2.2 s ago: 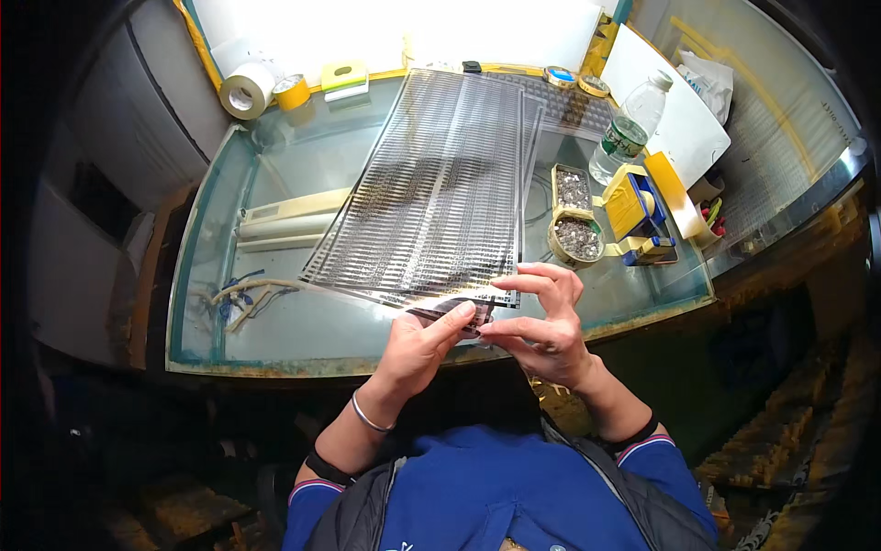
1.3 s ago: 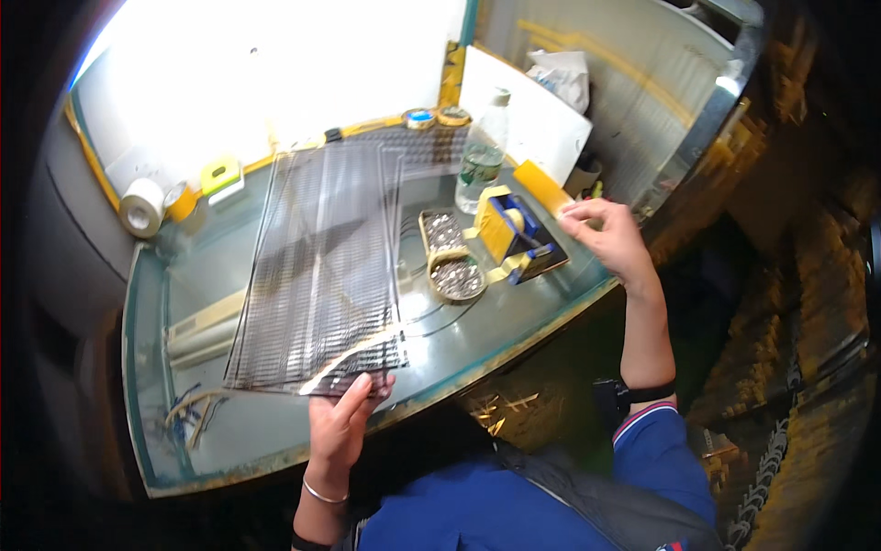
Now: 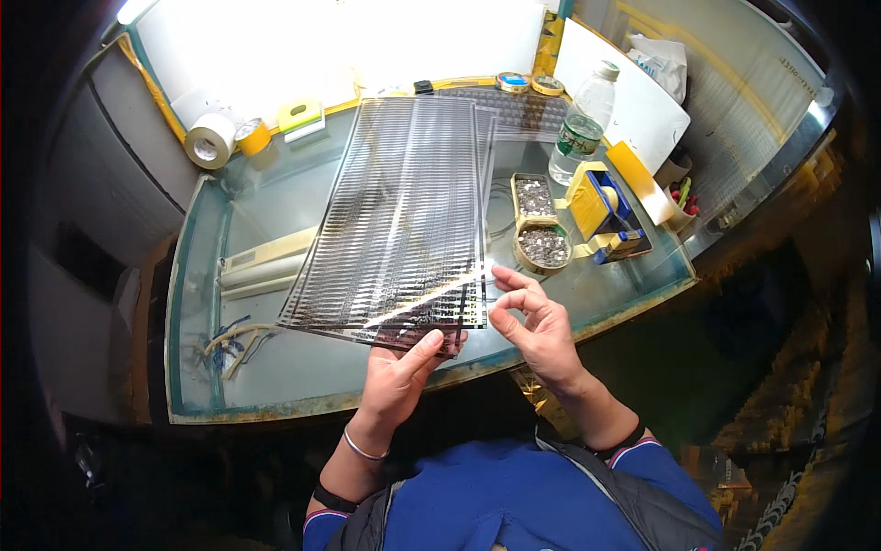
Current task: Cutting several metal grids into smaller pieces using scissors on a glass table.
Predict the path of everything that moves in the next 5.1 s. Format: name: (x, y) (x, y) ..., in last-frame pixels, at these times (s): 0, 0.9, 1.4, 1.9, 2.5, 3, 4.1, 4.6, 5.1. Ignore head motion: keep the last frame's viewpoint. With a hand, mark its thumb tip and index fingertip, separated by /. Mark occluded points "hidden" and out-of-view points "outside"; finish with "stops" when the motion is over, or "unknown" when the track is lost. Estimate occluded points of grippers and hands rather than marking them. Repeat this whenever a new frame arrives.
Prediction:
stack of long finely striped grid sheets: (399, 223) (400, 223) (401, 231) (335, 261) (329, 295) (384, 221) (427, 195) (400, 273) (355, 351)
strip of clear tape: hidden hidden hidden hidden (524, 250) (498, 280) hidden hidden hidden
left hand: (437, 333)/(442, 312) (437, 334)/(440, 307) (438, 340)/(445, 318) (373, 368)/(376, 350) (370, 396)/(369, 374) (417, 328)/(426, 311) (455, 302)/(464, 287) (426, 371)/(434, 358) (265, 438)/(286, 436)
right hand: (489, 320)/(492, 315) (485, 304)/(490, 284) (478, 301)/(481, 326) (567, 226)/(569, 222) (538, 253)/(543, 251) (504, 310)/(511, 299) (521, 305)/(514, 338) (444, 389)/(454, 413) (523, 390)/(523, 389)

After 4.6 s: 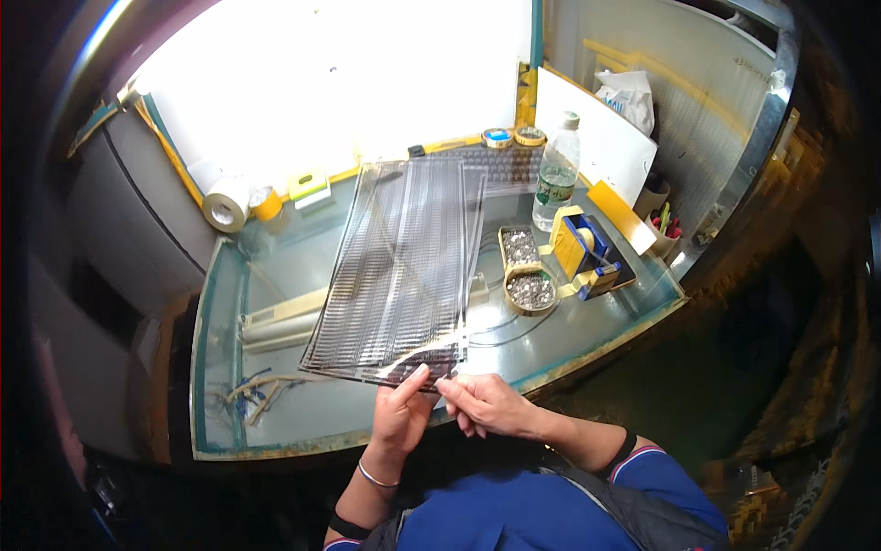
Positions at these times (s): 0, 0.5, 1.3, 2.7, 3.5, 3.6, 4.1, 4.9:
stack of long finely striped grid sheets: (402, 273) (357, 351) (346, 214) hidden hidden hidden hidden hidden
left hand: (428, 371)/(436, 357) (267, 437)/(288, 435) (265, 302)/(267, 297) (307, 468)/(276, 446) (302, 466)/(295, 449) (300, 474)/(292, 471) (282, 449)/(272, 433) (276, 502)/(250, 478)
right hand: (445, 389)/(455, 413) (524, 390)/(524, 389) (656, 477)/(654, 483) (650, 487)/(651, 488) outside outside outside outside

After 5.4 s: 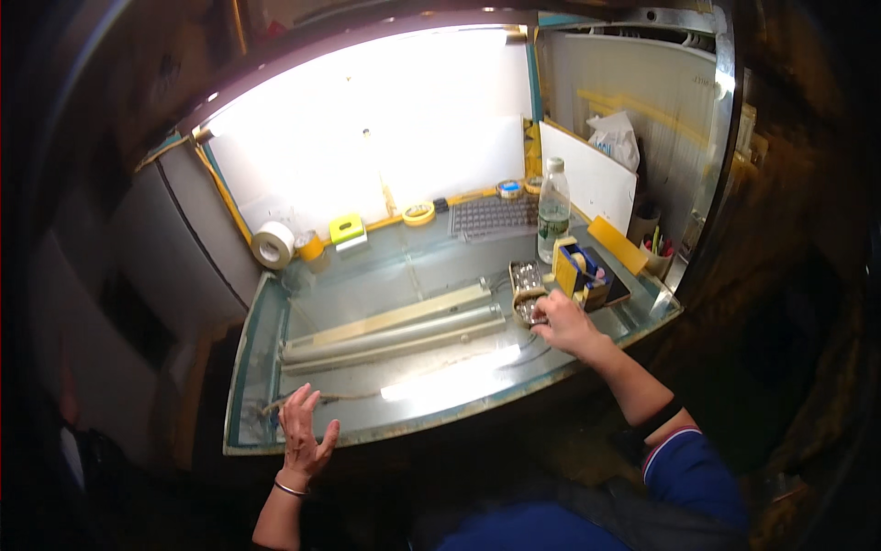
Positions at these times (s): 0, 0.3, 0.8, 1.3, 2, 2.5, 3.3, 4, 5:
taped-together tins of small metal pieces: (530, 295) (517, 285) (518, 249) (522, 243) stops
green-handled scissors: hidden hidden hidden hidden hidden hidden hidden (543, 260) (491, 406)
left hand: (335, 426)/(315, 394) (325, 401)/(301, 375) (333, 401)/(307, 376) (341, 395)/(306, 374) (335, 385)/(301, 368) (344, 379)/(315, 359) (319, 402)/(295, 382) (353, 410)/(331, 378) (488, 390)/(502, 386)
right hand: (536, 328)/(538, 316) (506, 317)/(508, 312) (493, 258)/(492, 247) (522, 370)/(514, 357) (578, 351)/(572, 343) (585, 368)/(581, 350) (647, 230)/(650, 233) (546, 298)/(532, 279) (477, 441)/(469, 447)

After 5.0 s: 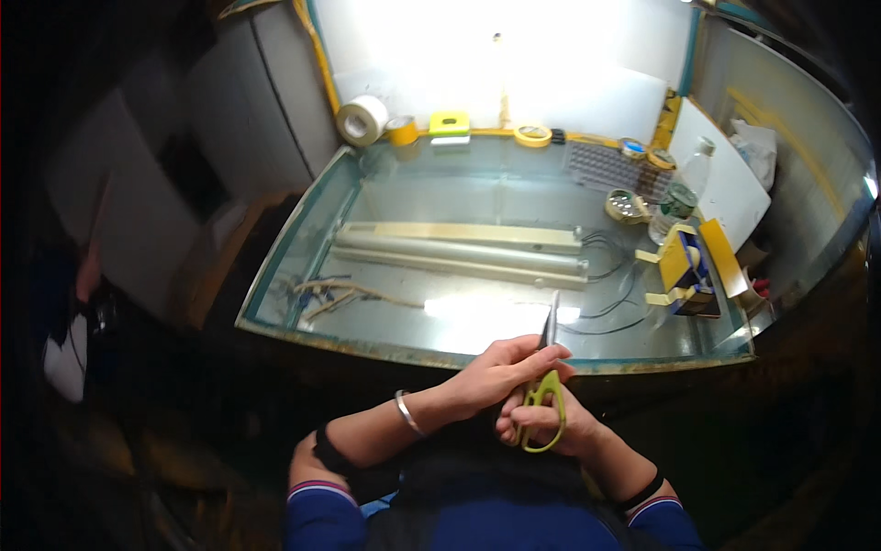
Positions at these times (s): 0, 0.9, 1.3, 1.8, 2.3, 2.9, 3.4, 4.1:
green-handled scissors: (546, 375) (649, 313) (640, 319) (641, 320) (641, 319) (659, 320) (660, 298) (665, 299)
black grid sheet with clear border: (611, 169) (611, 169) (620, 166) (618, 166) (626, 132) (453, 156) (399, 241) (398, 255)
stack of black grid sheets: hidden (609, 185) (610, 184) (612, 179) (628, 140) (466, 163) (406, 251) (398, 261)
left hand: (551, 355)/(564, 354) (565, 156)/(530, 150) (588, 181)/(557, 160) (587, 179)/(566, 163) (583, 131)/(583, 122) (370, 196)/(369, 188) (320, 265)/(310, 256) (415, 330)/(392, 282)
right hand: (517, 410)/(503, 411) (640, 330)/(630, 336) (631, 340)/(624, 343) (633, 337)/(626, 341) (634, 339)/(626, 345) (647, 315)/(640, 323) (652, 290)/(644, 300) (659, 299)/(647, 292)

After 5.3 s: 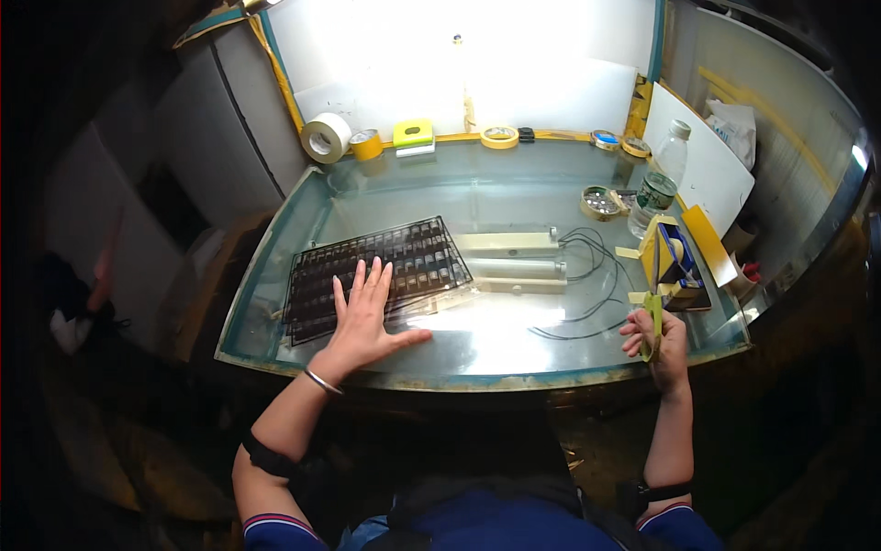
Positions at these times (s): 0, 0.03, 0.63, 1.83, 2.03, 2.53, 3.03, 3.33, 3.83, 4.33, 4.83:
green-handled scissors: (654, 300) (655, 303) (657, 305) (663, 305) (651, 308) (635, 420) (602, 436) (603, 444) (574, 447) (572, 438) (573, 439)
black grid sheet with clear border: (379, 273) (377, 272) (390, 285) (426, 343) (422, 345) (444, 344) (450, 354) (461, 359) (482, 370) (485, 378) (484, 386)
left hand: (426, 340)/(389, 272) (426, 334)/(390, 270) (395, 308)/(405, 294) (531, 430)/(535, 385) (539, 471)/(546, 451) (524, 386)/(545, 402) (534, 403)/(545, 409) (553, 396)/(562, 404) (567, 397)/(572, 408) (572, 400)/(571, 413) (575, 405)/(571, 422)
right hand: (643, 312)/(633, 320) (643, 313)/(633, 321) (643, 313)/(634, 321) (653, 310)/(645, 318) (636, 313)/(630, 316) (631, 449)/(600, 430) (588, 446)/(566, 455) (600, 453)/(566, 466) (572, 457)/(534, 459) (559, 447)/(536, 444) (559, 448)/(548, 426)

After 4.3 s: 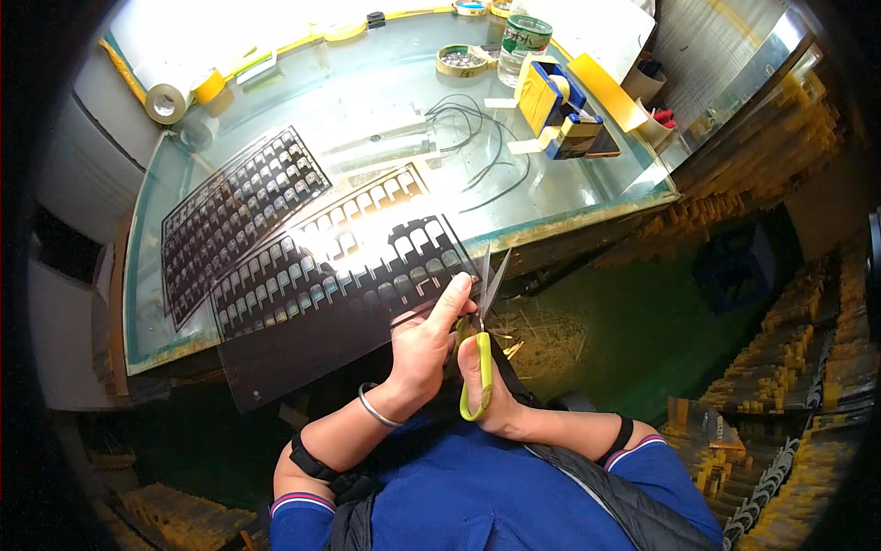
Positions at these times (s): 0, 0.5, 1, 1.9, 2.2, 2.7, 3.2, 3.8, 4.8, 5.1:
green-handled scissors: (479, 328) (479, 329) (481, 333) (485, 353) (486, 352) (486, 345) (493, 340) (500, 333) (511, 319) (521, 313)
black grid sheet with clear border: (344, 282) (342, 292) (338, 296) (325, 278) (326, 284) (332, 297) (341, 307) (352, 317) (361, 328) (366, 334)
left hand: (462, 282)/(468, 297) (467, 287)/(469, 308) (463, 290)/(461, 322) (449, 314)/(448, 319) (449, 322)/(446, 328) (457, 338)/(461, 351) (470, 357)/(468, 368) (481, 370)/(486, 371) (496, 390)/(493, 400) (496, 403)/(494, 410)
right hand: (463, 343)/(441, 344) (463, 345)/(447, 319) (463, 354)/(449, 353) (469, 380)/(478, 390) (467, 375)/(481, 391) (468, 363)/(479, 380) (477, 364)/(474, 368) (483, 358)/(481, 358) (493, 342)/(486, 343) (501, 331)/(499, 342)

